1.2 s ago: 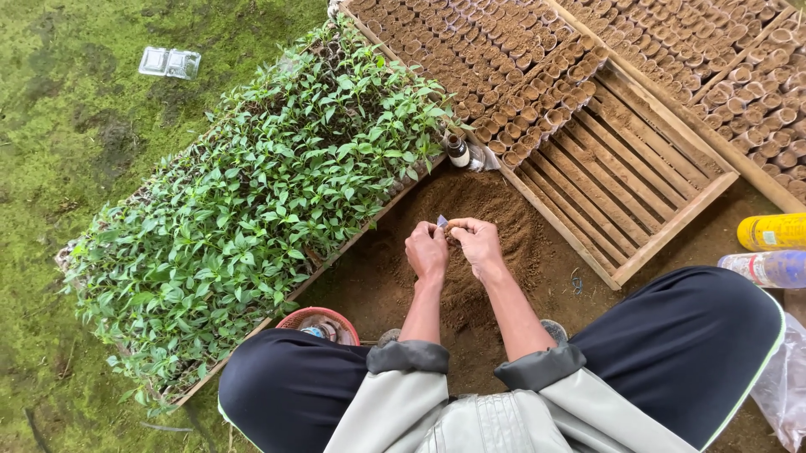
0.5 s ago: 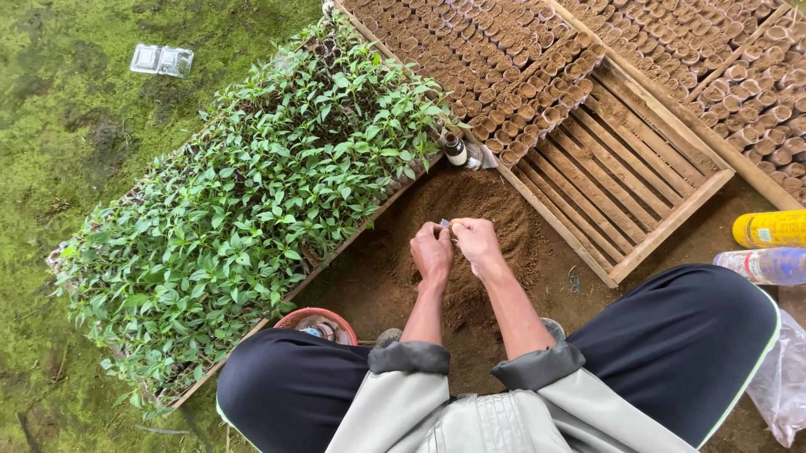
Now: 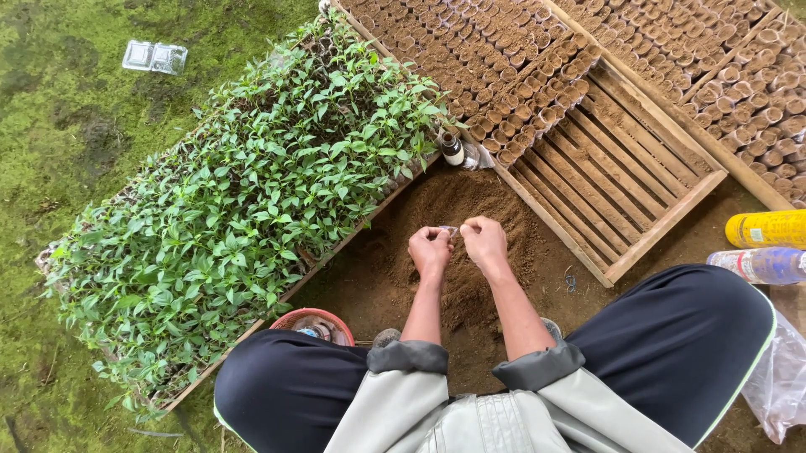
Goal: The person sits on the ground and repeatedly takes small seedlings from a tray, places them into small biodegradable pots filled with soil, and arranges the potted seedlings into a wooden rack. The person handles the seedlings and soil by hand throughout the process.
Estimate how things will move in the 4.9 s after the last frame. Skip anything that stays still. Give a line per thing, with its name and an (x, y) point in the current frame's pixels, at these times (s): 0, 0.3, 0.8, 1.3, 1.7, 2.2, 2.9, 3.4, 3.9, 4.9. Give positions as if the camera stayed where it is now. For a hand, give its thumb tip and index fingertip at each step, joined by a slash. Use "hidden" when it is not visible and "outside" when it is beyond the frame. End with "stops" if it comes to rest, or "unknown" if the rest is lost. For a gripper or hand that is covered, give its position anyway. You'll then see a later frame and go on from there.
small translucent plastic seedling pot: (450, 230) (451, 232) (449, 236) (452, 237) (451, 237) (439, 233) (445, 228) (447, 228) (448, 228) (431, 223)
left hand: (446, 235)/(447, 234) (451, 236)/(452, 236) (438, 235)/(449, 237) (441, 229)/(442, 222) (437, 227)/(437, 222) (428, 225)/(431, 220) (428, 221)/(430, 216) (431, 223)/(433, 217) (433, 223)/(434, 219) (415, 220)/(422, 215)
right hand: (459, 230)/(461, 226) (457, 234)/(460, 225) (453, 234)/(455, 222) (451, 231)/(461, 228) (458, 233)/(466, 227) (458, 278)/(458, 273) (457, 221)/(454, 212) (463, 218)/(455, 211) (461, 216)/(456, 208) (459, 252)/(460, 244)

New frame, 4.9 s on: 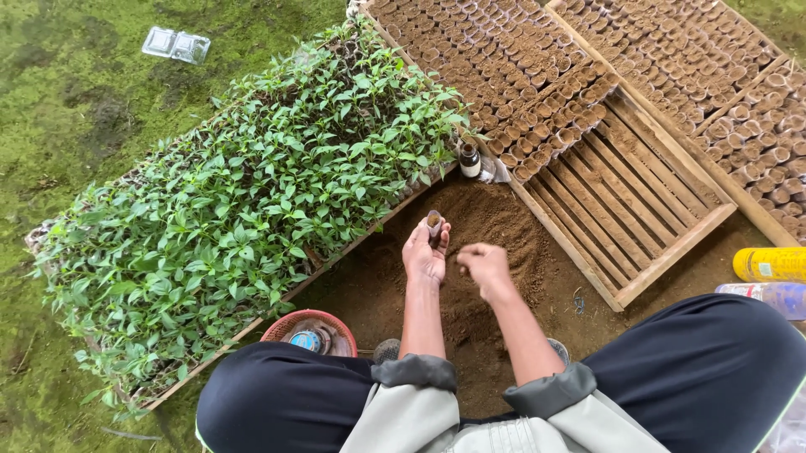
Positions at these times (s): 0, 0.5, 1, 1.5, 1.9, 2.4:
small translucent plastic seedling pot: (435, 228) (447, 224) (448, 223) (450, 223) (428, 224) (420, 220)
left hand: (420, 223)/(427, 219) (433, 218)/(433, 210) (437, 219)/(437, 208) (438, 218)/(441, 207) (414, 218)/(422, 209) (406, 221)/(414, 209)
right hand: (460, 258)/(461, 250) (466, 210)/(461, 203) (470, 217)/(457, 204) (450, 219)/(457, 213) (454, 230)/(459, 221) (437, 284)/(433, 277)

